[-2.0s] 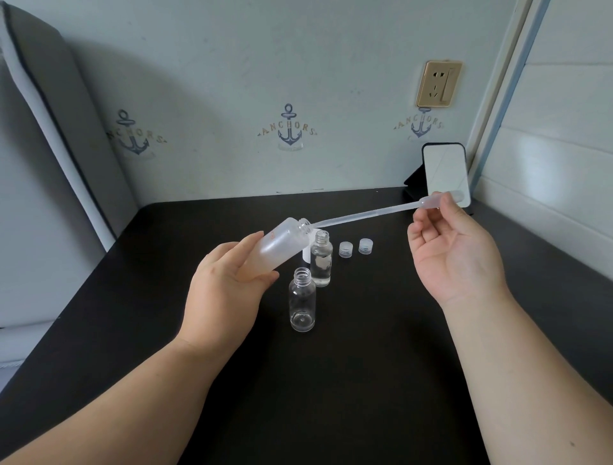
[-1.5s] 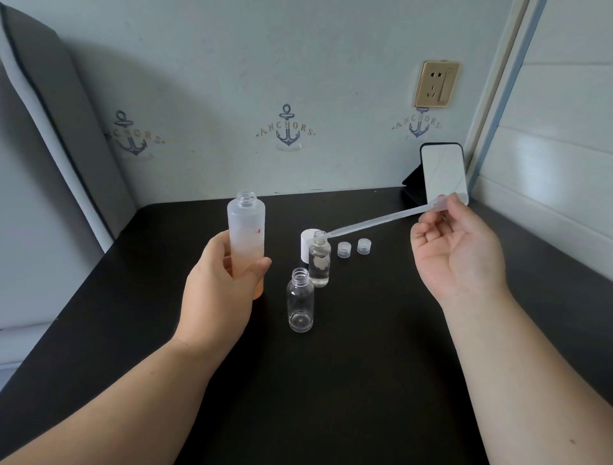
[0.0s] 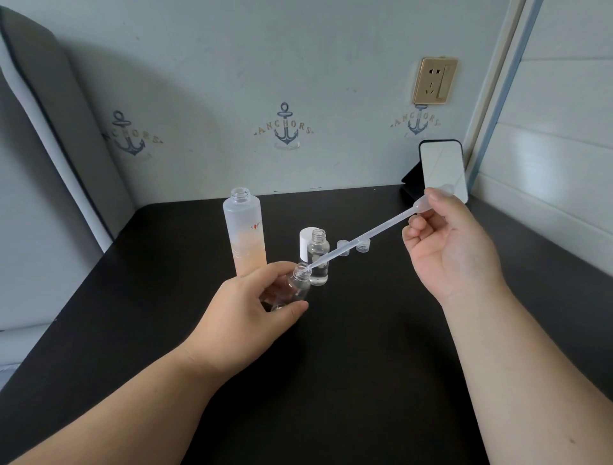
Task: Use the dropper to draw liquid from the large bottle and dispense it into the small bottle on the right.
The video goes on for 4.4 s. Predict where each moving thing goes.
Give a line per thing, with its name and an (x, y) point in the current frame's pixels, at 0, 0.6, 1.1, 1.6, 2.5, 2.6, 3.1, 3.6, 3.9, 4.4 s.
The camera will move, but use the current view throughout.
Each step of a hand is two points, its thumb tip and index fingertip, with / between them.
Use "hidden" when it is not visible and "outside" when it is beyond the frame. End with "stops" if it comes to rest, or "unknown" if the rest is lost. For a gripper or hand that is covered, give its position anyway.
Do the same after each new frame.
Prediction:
large frosted orange-gradient bottle: (246, 242) (246, 242) (246, 242) (246, 243) (262, 242) (262, 242) (275, 254) (278, 255) (273, 253) (264, 246)
plastic dropper pipette: (379, 229) (380, 230) (380, 220) (371, 210) (369, 202) (369, 205) (345, 227) (331, 237) (345, 224) (374, 206)
left hand: (304, 307)/(303, 272) (305, 306)/(303, 269) (310, 311)/(298, 272) (256, 251)/(226, 222) (263, 265)/(258, 231) (260, 268)/(253, 230) (264, 275)/(261, 234) (267, 276)/(263, 234) (263, 276)/(258, 234) (261, 267)/(250, 229)
right hand: (424, 195)/(429, 203) (421, 199)/(431, 201) (432, 197)/(429, 200) (426, 197)/(422, 198) (427, 193)/(424, 195) (426, 194)/(424, 197) (377, 217)/(378, 215) (350, 235)/(347, 228) (386, 214)/(379, 207) (433, 193)/(427, 195)

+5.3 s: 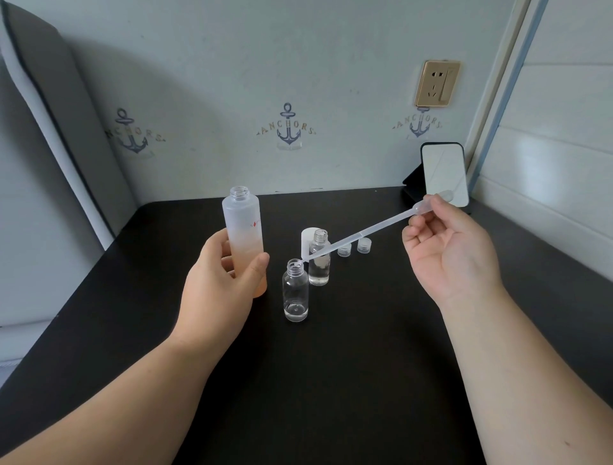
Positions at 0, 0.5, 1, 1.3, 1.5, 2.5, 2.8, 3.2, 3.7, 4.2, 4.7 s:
large frosted orange-gradient bottle: (245, 241) (245, 239) (245, 239) (245, 239) (245, 239) (245, 239) (245, 239) (248, 242) (266, 240) (273, 249) (278, 254)
plastic dropper pipette: (377, 227) (378, 227) (378, 228) (378, 229) (378, 228) (379, 224) (379, 224) (372, 201) (371, 202) (355, 220) (331, 237)
left hand: (261, 254)/(241, 229) (298, 285)/(288, 258) (303, 297)/(301, 268) (305, 296)/(301, 266) (306, 296)/(301, 268) (271, 255)/(269, 262) (243, 245)/(218, 230) (265, 255)/(246, 231) (266, 263)/(262, 234) (264, 273)/(258, 233) (267, 274)/(263, 234)
right hand: (424, 200)/(425, 206) (422, 199)/(424, 204) (423, 199)/(430, 204) (424, 199)/(431, 202) (424, 198)/(433, 203) (430, 199)/(428, 203) (429, 200)/(425, 203) (430, 197)/(425, 197) (427, 198)/(426, 198) (398, 209)/(400, 206) (345, 236)/(343, 234)

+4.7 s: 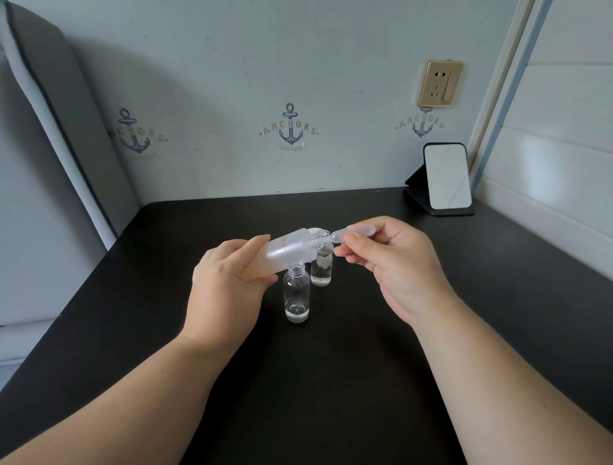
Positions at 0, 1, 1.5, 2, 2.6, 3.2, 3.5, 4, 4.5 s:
large frosted orange-gradient bottle: (281, 254) (263, 241) (243, 241) stops
plastic dropper pipette: (333, 238) (380, 208) (378, 226) (377, 227) (379, 227) (378, 228) (378, 228) (378, 229) (381, 220)
left hand: (269, 275)/(265, 235) (262, 261)/(254, 229) (264, 252)/(241, 235) (234, 264)/(230, 230) (308, 303)/(302, 278) (308, 301)/(301, 280) (308, 302)/(302, 279) (309, 302)/(299, 280) (244, 247)/(243, 238)
right hand: (348, 236)/(346, 235) (442, 197)/(435, 202) (428, 199)/(426, 206) (426, 199)/(423, 207) (427, 200)/(427, 207) (422, 200)/(429, 203) (423, 200)/(428, 198) (422, 202)/(428, 200) (433, 198)/(428, 196)

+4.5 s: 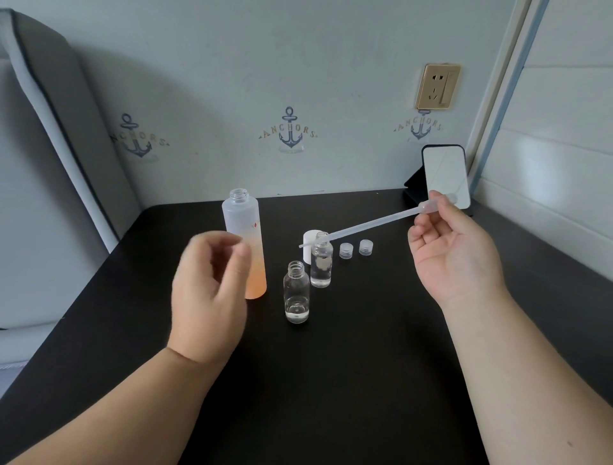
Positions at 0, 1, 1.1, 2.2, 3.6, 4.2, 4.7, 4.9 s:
large frosted orange-gradient bottle: (245, 244) (267, 243) (270, 246) (278, 255) (242, 242) stops
plastic dropper pipette: (379, 221) (375, 207) (375, 210) (335, 234) (375, 231) stops
left hand: (244, 248)/(243, 240) (266, 267)/(261, 242) (264, 269)/(261, 240) (270, 273)/(261, 237) (264, 252)/(241, 236) (300, 288)/(289, 262) (307, 299)/(299, 280) (308, 301)/(300, 281)
right hand: (431, 200)/(426, 198) (431, 196)/(427, 198) (430, 198)/(430, 197) (362, 229)/(357, 220) (424, 204)/(418, 208) (423, 202)/(418, 204) (423, 202)/(424, 206) (423, 202)/(427, 206)

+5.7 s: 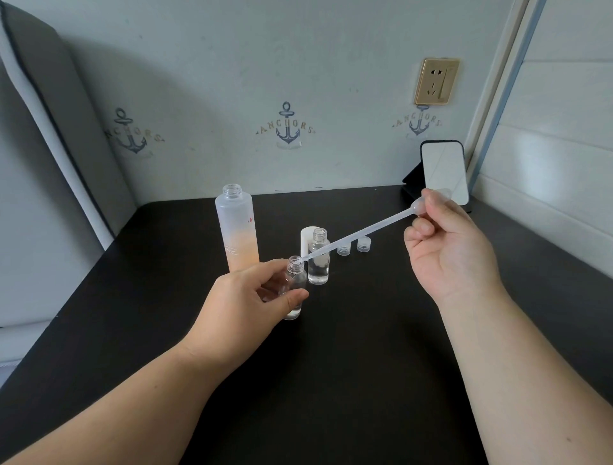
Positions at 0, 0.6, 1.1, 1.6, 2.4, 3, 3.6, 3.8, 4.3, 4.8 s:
large frosted orange-gradient bottle: (239, 239) (239, 239) (238, 240) (255, 237) (271, 247) (278, 252) (274, 251) (269, 247) (239, 236) (237, 238)
plastic dropper pipette: (375, 226) (375, 222) (370, 217) (367, 198) (356, 216) (332, 232) (346, 221) (357, 215) (368, 215) (367, 229)
left hand: (303, 294)/(301, 277) (306, 298)/(294, 274) (255, 248)/(220, 220) (264, 261)/(250, 229) (262, 272)/(256, 232) (267, 271)/(261, 232) (264, 273)/(257, 232) (260, 270)/(250, 229) (255, 252)/(234, 230) (238, 257)/(214, 220)
right hand: (422, 198)/(425, 196) (428, 199)/(421, 197) (425, 197)/(419, 199) (430, 193)/(423, 194) (398, 204)/(399, 199) (353, 226)/(349, 217) (386, 209)/(377, 206) (405, 200)/(400, 199) (426, 199)/(420, 202) (418, 201)/(414, 203)

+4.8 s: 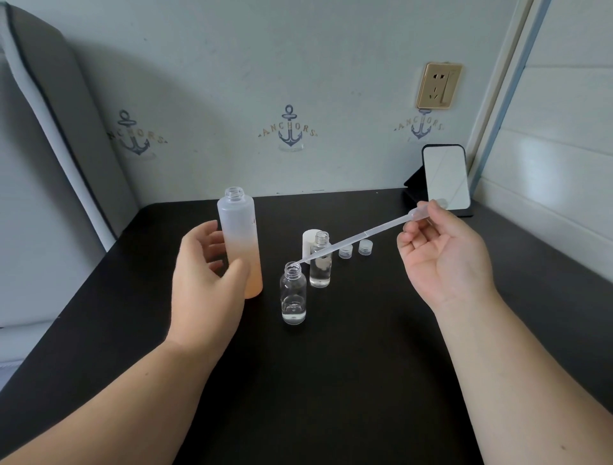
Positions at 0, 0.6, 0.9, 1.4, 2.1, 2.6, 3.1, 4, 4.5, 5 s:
large frosted orange-gradient bottle: (240, 243) (240, 243) (240, 243) (240, 243) (240, 243) (240, 243) (240, 243) (240, 243) (247, 241) (266, 243)
plastic dropper pipette: (370, 233) (371, 232) (373, 232) (376, 232) (374, 232) (375, 233) (373, 233) (374, 225) (366, 210) (371, 206)
left hand: (241, 260)/(217, 223) (305, 296)/(292, 265) (306, 303)/(297, 274) (307, 301)/(303, 268) (308, 300)/(305, 271) (308, 302)/(307, 271) (307, 301)/(301, 272) (229, 252)/(218, 229) (266, 259)/(253, 244) (270, 267)/(263, 237)

